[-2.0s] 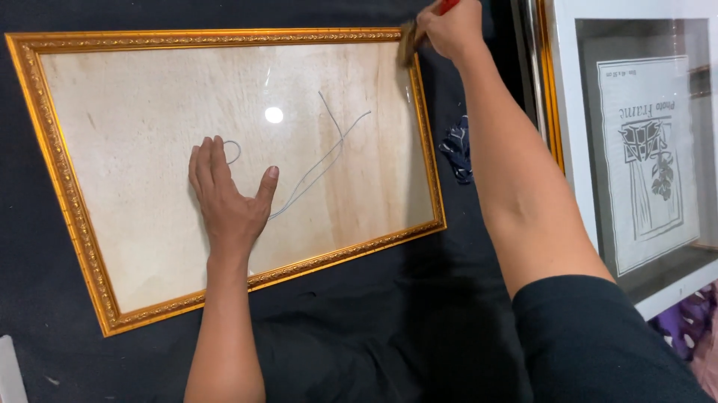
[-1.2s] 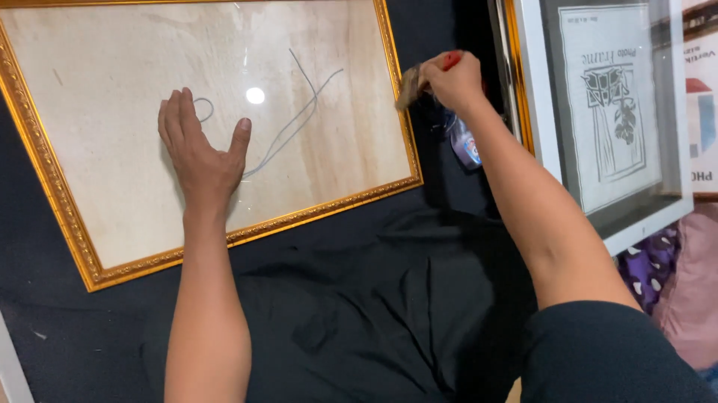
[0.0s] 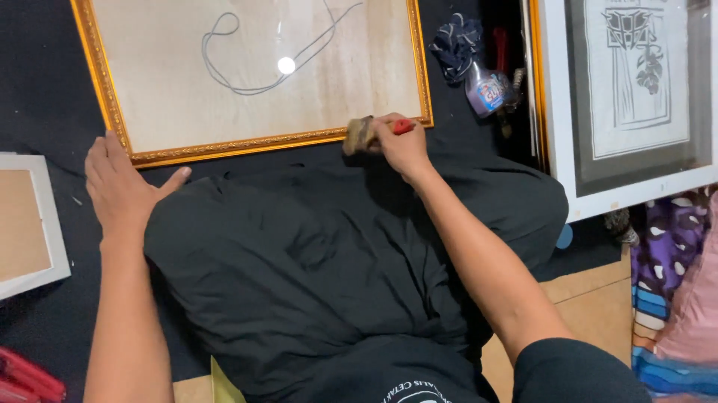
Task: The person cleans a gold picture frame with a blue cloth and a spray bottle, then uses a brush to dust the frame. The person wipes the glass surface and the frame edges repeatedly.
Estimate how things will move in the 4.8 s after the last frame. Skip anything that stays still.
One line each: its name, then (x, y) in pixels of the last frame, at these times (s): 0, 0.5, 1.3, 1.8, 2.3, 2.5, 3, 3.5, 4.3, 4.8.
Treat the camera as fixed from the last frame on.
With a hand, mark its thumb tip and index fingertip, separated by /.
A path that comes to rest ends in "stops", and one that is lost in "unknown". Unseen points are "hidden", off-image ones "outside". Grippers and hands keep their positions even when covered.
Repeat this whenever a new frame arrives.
red-handled paintbrush: (379, 132) (338, 138) (224, 152) (166, 128) (113, 111) (116, 117) (85, 7) outside outside outside
left hand: (184, 167)/(106, 133) (182, 171)/(101, 151) (181, 169)/(113, 158) (184, 169)/(115, 155) (184, 171)/(114, 153) (150, 185)/(84, 166) (77, 75)/(42, 68) (116, 44)/(96, 30) (140, 47)/(114, 32) (153, 50)/(126, 28)
right hand: (387, 119)/(381, 121) (341, 133)/(337, 130) (224, 139)/(223, 138) (154, 131)/(152, 127) (103, 127)/(100, 124) (103, 121)/(105, 119) (84, 35)/(78, 26) outside outside outside

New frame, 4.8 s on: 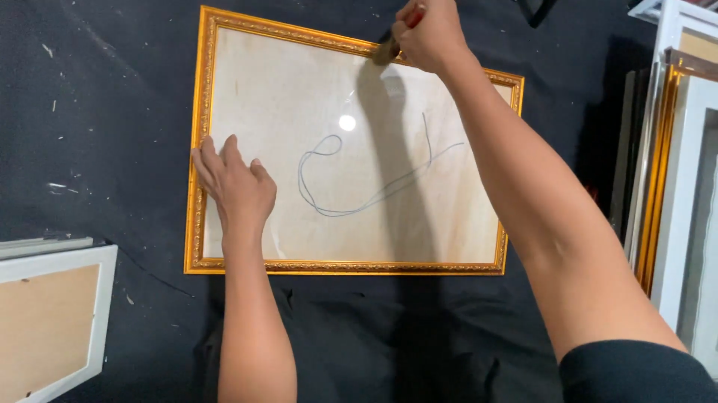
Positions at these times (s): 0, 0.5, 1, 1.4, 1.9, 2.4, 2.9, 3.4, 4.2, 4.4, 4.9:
red-handled paintbrush: (401, 34) (482, 72) (498, 109) (277, 65) (247, 60) (249, 246) (230, 38) (237, 50) (508, 164) (504, 196) (528, 109)
left hand: (254, 165)/(234, 140) (255, 165)/(235, 135) (260, 170)/(226, 144) (252, 170)/(221, 143) (244, 168)/(213, 140) (189, 158)/(162, 140) (197, 157)/(171, 143) (210, 158)/(187, 141) (236, 156)/(206, 141) (238, 156)/(207, 144) (260, 156)/(223, 142)
right hand: (392, 30)/(387, 34) (481, 56)/(480, 63) (495, 106)/(507, 98) (292, 64)/(297, 50) (248, 54)/(249, 46) (247, 249)/(233, 248) (244, 29)/(242, 41) (244, 44)/(243, 43) (504, 160)/(525, 163) (499, 190)/(522, 209) (524, 104)/(533, 112)

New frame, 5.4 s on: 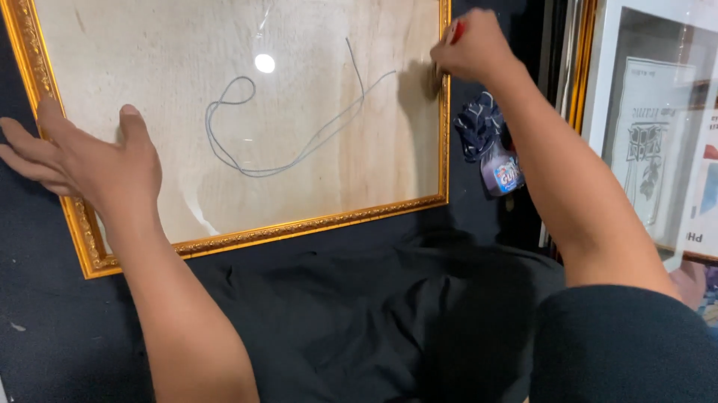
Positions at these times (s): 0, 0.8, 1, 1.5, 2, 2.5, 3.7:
red-handled paintbrush: (445, 56) outside outside (432, 199) (478, 193) (507, 204) (507, 204)
gold picture frame with string under glass: (274, 101) (274, 101) (274, 101) (274, 101) (274, 101) (286, 115) (303, 101)
left hand: (124, 112)/(47, 100) outside outside outside (91, 130)/(20, 139) (95, 121)/(38, 143) outside/(4, 188)
right hand: (443, 53)/(458, 50) (101, 207)/(122, 220) (110, 263)/(118, 264) (442, 177)/(440, 184) (465, 169)/(479, 158) (433, 143)/(443, 152) (495, 109)/(467, 119)

